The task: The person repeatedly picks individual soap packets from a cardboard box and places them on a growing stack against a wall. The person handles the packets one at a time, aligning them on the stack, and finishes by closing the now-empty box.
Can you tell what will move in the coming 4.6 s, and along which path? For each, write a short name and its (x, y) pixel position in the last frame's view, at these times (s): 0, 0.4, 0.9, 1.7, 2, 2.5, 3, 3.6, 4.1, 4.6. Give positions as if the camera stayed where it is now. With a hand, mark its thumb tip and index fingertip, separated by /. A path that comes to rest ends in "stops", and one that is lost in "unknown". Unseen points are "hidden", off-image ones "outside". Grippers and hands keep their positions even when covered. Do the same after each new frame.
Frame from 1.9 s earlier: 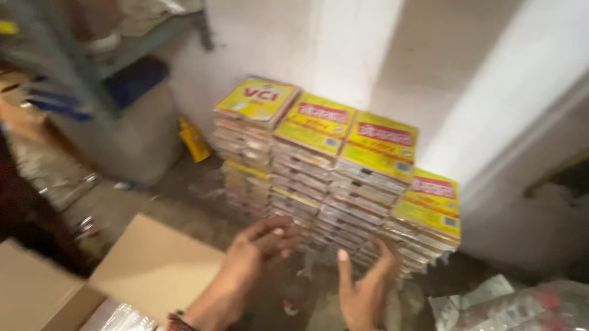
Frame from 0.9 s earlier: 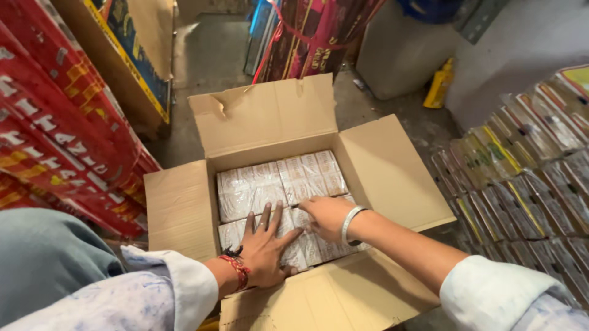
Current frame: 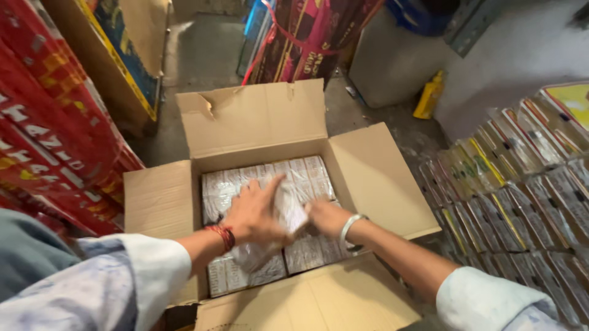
yellow Oswal soap packet: (270, 225) (292, 188) (303, 222) (410, 194) (463, 226) (476, 244) outside outside outside outside
left hand: (286, 242)/(281, 173) (309, 213)/(255, 158) (282, 200)/(295, 222) (411, 190)/(405, 187) (464, 217)/(460, 217) (473, 234)/(470, 231) outside outside outside outside
right hand: (302, 206)/(301, 219) (322, 173)/(311, 189) (322, 204)/(314, 204) (436, 224)/(428, 205) (487, 269)/(482, 246) (500, 294)/(498, 266) outside outside outside outside

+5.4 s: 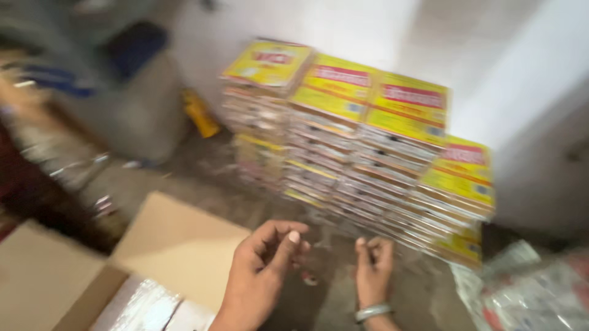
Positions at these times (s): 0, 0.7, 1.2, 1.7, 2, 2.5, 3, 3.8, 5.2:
yellow Oswal soap packet: (138, 307) (138, 307) (135, 306) (130, 312) (110, 306) (158, 236) (341, 249) (473, 276) (471, 242)
left hand: (294, 237)/(303, 233) outside outside/(85, 307) outside/(85, 305) (74, 319)/(81, 304) (128, 245)/(166, 230) (331, 244)/(323, 223) (371, 289)/(363, 272) (294, 228)/(296, 225)
right hand: (361, 237)/(370, 244) outside (194, 318)/(175, 320) outside (151, 263)/(159, 257) (172, 241)/(170, 249) (354, 267)/(342, 262) (475, 294)/(468, 282) (352, 226)/(350, 223)

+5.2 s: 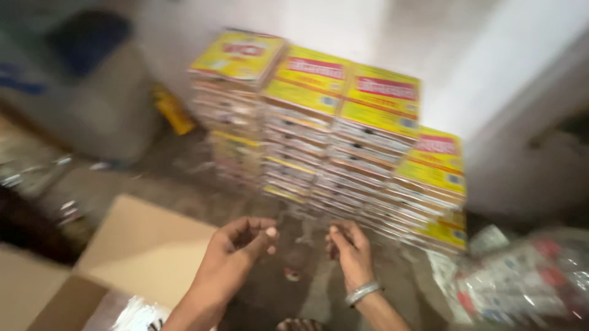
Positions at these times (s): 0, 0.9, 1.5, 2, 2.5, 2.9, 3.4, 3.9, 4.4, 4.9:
yellow Oswal soap packet: hidden outside outside outside (203, 233) (291, 270) (342, 265) (445, 287) (453, 241) (464, 226)
left hand: (270, 236)/(272, 231) outside outside/(117, 317) (47, 305)/(99, 325) (189, 255)/(222, 252) (265, 284)/(282, 266) (334, 265)/(327, 252) (377, 313)/(364, 294) (354, 317)/(348, 305) (367, 313)/(355, 306)
right hand: (332, 226)/(329, 224) outside outside/(123, 314) outside/(140, 314) (312, 224)/(250, 221) (317, 233)/(304, 235) (381, 287)/(364, 271) (450, 298)/(436, 283) (464, 254)/(442, 258) (451, 225)/(433, 226)

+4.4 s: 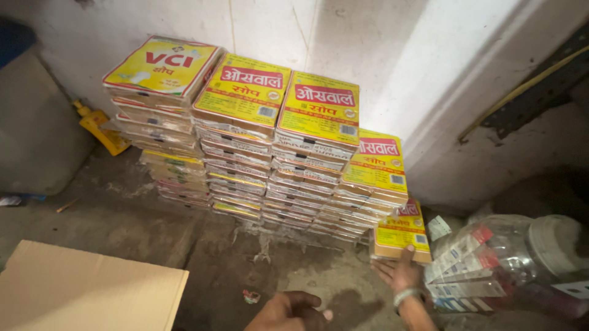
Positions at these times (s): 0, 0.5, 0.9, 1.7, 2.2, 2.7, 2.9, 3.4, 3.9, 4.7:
yellow Oswal soap packet: (400, 232) (406, 217) (401, 223) stops
yellow Oswal soap packet: outside outside outside outside outside outside outside outside (265, 236) (436, 261)
left hand: (316, 322)/(311, 310) (327, 316)/(317, 311) (316, 294)/(312, 295) outside outside outside outside outside (243, 263)/(267, 242) (422, 269)/(407, 244)
right hand: (411, 243)/(394, 248) (397, 217)/(382, 220) (372, 224)/(374, 220) outside outside outside outside (106, 310)/(90, 310) (303, 269)/(291, 243) (433, 294)/(419, 277)

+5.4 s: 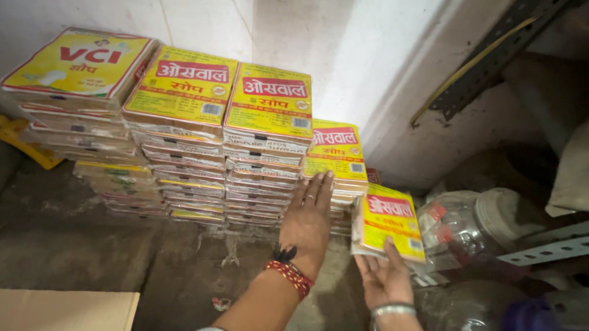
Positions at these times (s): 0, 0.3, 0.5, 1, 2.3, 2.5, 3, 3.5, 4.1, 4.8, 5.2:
yellow Oswal soap packet: (388, 223) (374, 197) (375, 195) (377, 193) (376, 185) stops
yellow Oswal soap packet: outside outside outside outside outside outside outside outside outside (192, 291) (342, 248)
left hand: (325, 209)/(330, 176) (328, 225)/(341, 194) (321, 230)/(338, 185) (320, 214)/(333, 180) (22, 314)/(7, 290) outside outside outside outside (173, 319)/(192, 286) (340, 259)/(337, 238)
right hand: (387, 240)/(385, 228) (362, 203)/(348, 207) (359, 199)/(340, 204) (366, 199)/(344, 201) outside outside outside outside outside (229, 260)/(201, 259) (376, 281)/(354, 265)

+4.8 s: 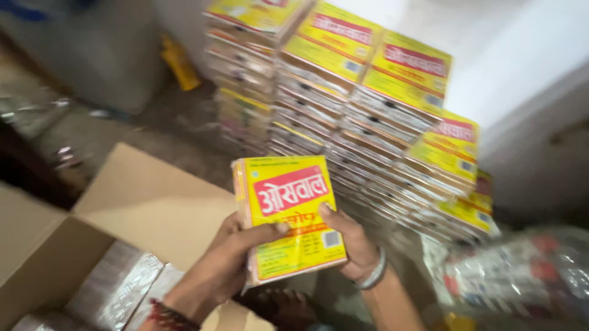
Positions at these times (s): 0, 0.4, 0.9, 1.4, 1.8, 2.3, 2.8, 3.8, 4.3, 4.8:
yellow Oswal soap packet: (290, 219) (425, 239) (485, 249) (478, 233) (474, 218) (481, 213) (482, 192) (491, 192) stops
left hand: (281, 231)/(293, 215) (430, 244)/(427, 226) (414, 228)/(439, 182) (386, 204)/(424, 167) (387, 218)/(431, 167) (393, 222)/(429, 167) (394, 220)/(431, 166) (413, 200)/(449, 166) (417, 196)/(442, 167) (407, 201)/(445, 177)
right hand: (326, 206)/(299, 198) (450, 283)/(427, 260) (522, 296)/(513, 282) (502, 265)/(508, 258) (496, 236)/(508, 249) (476, 236)/(529, 249) (479, 212)/(517, 206) (476, 192)/(489, 184) (469, 200)/(500, 215) (458, 198)/(471, 215)

